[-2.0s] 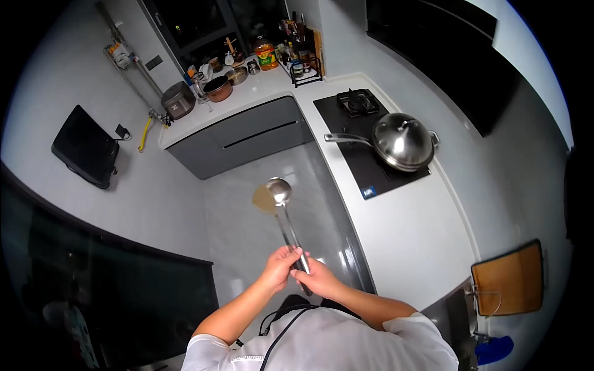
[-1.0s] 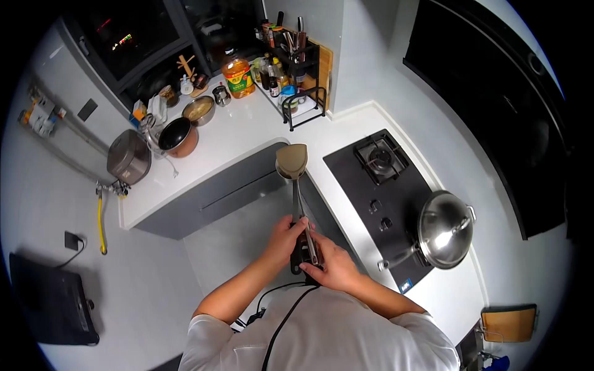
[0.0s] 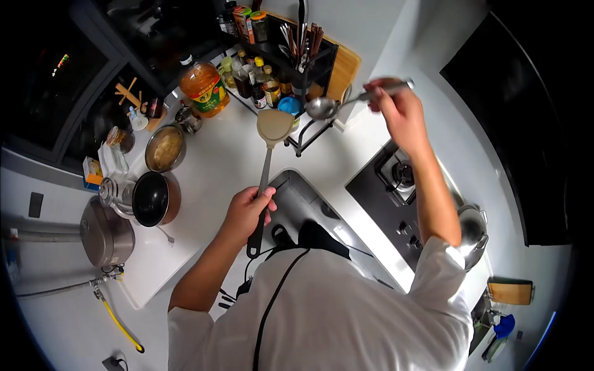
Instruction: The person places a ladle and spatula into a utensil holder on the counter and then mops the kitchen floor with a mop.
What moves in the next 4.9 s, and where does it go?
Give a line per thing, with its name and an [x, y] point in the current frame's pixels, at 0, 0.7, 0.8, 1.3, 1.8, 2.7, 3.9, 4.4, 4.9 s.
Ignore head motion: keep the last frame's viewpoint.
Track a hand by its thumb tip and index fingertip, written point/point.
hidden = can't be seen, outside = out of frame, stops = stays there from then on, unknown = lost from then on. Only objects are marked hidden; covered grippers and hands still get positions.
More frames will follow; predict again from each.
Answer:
steel ladle: [353, 99] [333, 70] [330, 67] [327, 73] [329, 92] [333, 86] [350, 54] stops
beige spatula with black handle: [265, 173] [255, 140] [257, 137] [250, 133] [251, 132] [257, 133] [297, 123] [324, 100] [327, 92]
left hand: [272, 190]/[276, 193] [261, 154]/[265, 160] [262, 151]/[266, 156] [256, 145]/[260, 151] [256, 147]/[260, 152] [263, 147]/[266, 152] [295, 116]/[303, 116] [309, 74]/[304, 72] [311, 67]/[306, 66]
right hand: [379, 89]/[373, 87] [336, 42]/[342, 50] [330, 42]/[340, 49] [328, 50]/[338, 59] [334, 77]/[345, 84] [333, 70]/[340, 67] [306, 131]/[304, 111] [322, 104]/[326, 101] [325, 103]/[326, 98]

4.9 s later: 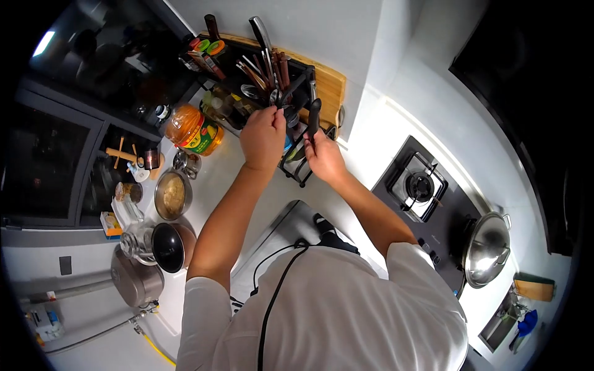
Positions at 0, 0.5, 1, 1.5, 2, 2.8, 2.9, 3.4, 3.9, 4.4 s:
left hand: [281, 112]/[276, 110] [285, 102]/[280, 100] [285, 103]/[280, 97] [285, 114]/[278, 99] [290, 131]/[285, 115] [341, 259]/[350, 246] [355, 278]/[364, 267] outside/[399, 369] outside outside
right hand: [311, 143]/[312, 136] [307, 143]/[313, 139] [301, 134]/[312, 137] [302, 138]/[313, 139] [299, 137]/[312, 135] [343, 305]/[350, 302] [347, 322]/[354, 319] outside outside outside

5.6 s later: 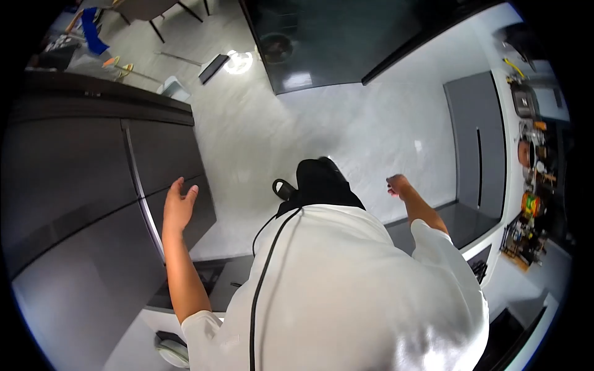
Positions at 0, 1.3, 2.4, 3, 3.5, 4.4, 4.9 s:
flat mop with blue cloth head: [91, 32] [91, 32] [119, 48] [331, 150] [407, 154] [453, 113] [470, 107]
left hand: [195, 187]/[181, 179] [100, 38]/[87, 41] [100, 52]/[101, 39] [283, 135]/[274, 135] [344, 153]/[335, 151] [416, 110]/[408, 116] [448, 111]/[442, 116]
right hand: [386, 178]/[388, 184] [316, 204]/[315, 205] [273, 193]/[274, 194] [305, 135]/[286, 142] [360, 134]/[357, 135] [399, 109]/[394, 110] [430, 107]/[427, 109]

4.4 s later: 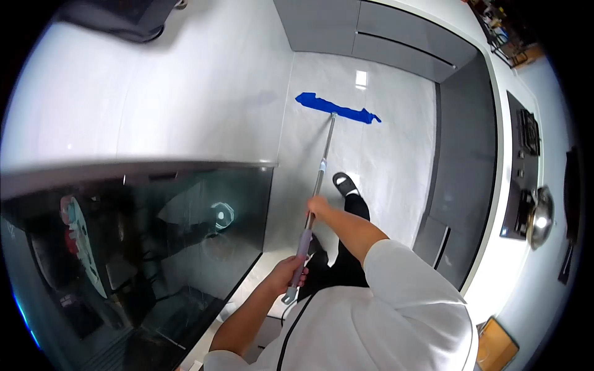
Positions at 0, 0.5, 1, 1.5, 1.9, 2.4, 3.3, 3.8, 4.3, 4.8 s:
flat mop with blue cloth head: [322, 167] [323, 84] [325, 91] [356, 118] [399, 101] [398, 124] [392, 148] [344, 184] [308, 204] [304, 169]
left hand: [302, 255]/[307, 259] [321, 145]/[326, 159] [320, 154]/[323, 171] [321, 187]/[319, 205] [373, 148]/[367, 163] [352, 170]/[345, 187] [336, 201]/[324, 213] [296, 267]/[294, 277] [275, 299]/[277, 308] [288, 255]/[293, 267]
right hand: [306, 197]/[305, 205] [315, 121]/[317, 126] [312, 131]/[315, 133] [324, 166]/[327, 166] [372, 138]/[374, 138] [358, 164]/[359, 162] [350, 171]/[345, 177] [318, 229]/[320, 225] [290, 248]/[292, 248] [297, 203]/[299, 204]

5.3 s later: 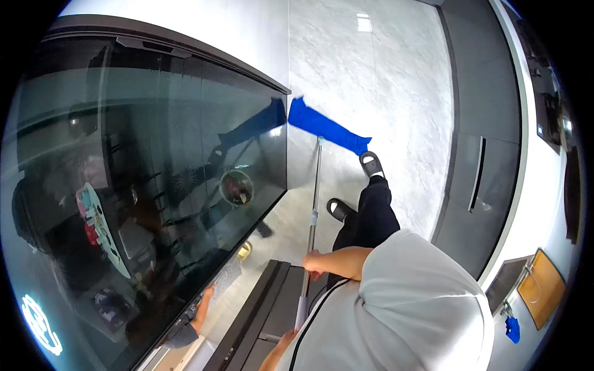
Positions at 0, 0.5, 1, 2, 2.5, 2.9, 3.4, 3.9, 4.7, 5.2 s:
flat mop with blue cloth head: [314, 218] [374, 126] [367, 215] [420, 215] [355, 281] [428, 258] [394, 280] [410, 296] [387, 302] [359, 293]
left hand: [297, 328]/[301, 334] [346, 225]/[346, 242] [320, 306]/[317, 318] [370, 290]/[362, 302] [289, 351]/[282, 354] [374, 313]/[359, 316] [338, 348]/[319, 349] [366, 321]/[353, 319] [342, 340]/[343, 328] [297, 327]/[298, 315]
right hand: [308, 272]/[311, 273] [351, 169]/[353, 170] [340, 258]/[340, 253] [385, 243]/[385, 240] [317, 293]/[314, 296] [392, 252]/[387, 254] [355, 275]/[347, 278] [385, 276]/[382, 274] [362, 271]/[360, 268] [330, 273]/[325, 274]

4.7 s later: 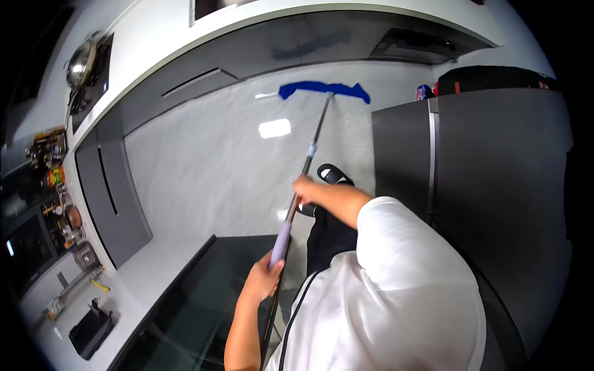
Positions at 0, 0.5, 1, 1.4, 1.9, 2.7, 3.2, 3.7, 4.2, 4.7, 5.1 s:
flat mop with blue cloth head: [312, 150] [312, 190] [300, 188] [290, 229] [282, 270] [300, 278] [217, 245] [242, 265] [315, 276] [260, 260] [288, 254]
left hand: [284, 263]/[280, 254] [290, 298]/[285, 291] [301, 297]/[294, 290] [309, 321]/[307, 315] [323, 347]/[326, 342] [343, 357]/[345, 352] [265, 295]/[271, 288] [298, 302]/[304, 298] [369, 346]/[377, 340] [322, 332]/[326, 323] [345, 326]/[351, 320]
right hand: [295, 187]/[292, 190] [295, 228]/[294, 234] [296, 219]/[298, 224] [306, 259]/[309, 257] [303, 290]/[311, 292] [327, 300]/[332, 301] [255, 252]/[256, 251] [288, 268]/[286, 267] [363, 288]/[370, 287] [300, 275]/[302, 276] [335, 276]/[335, 273]

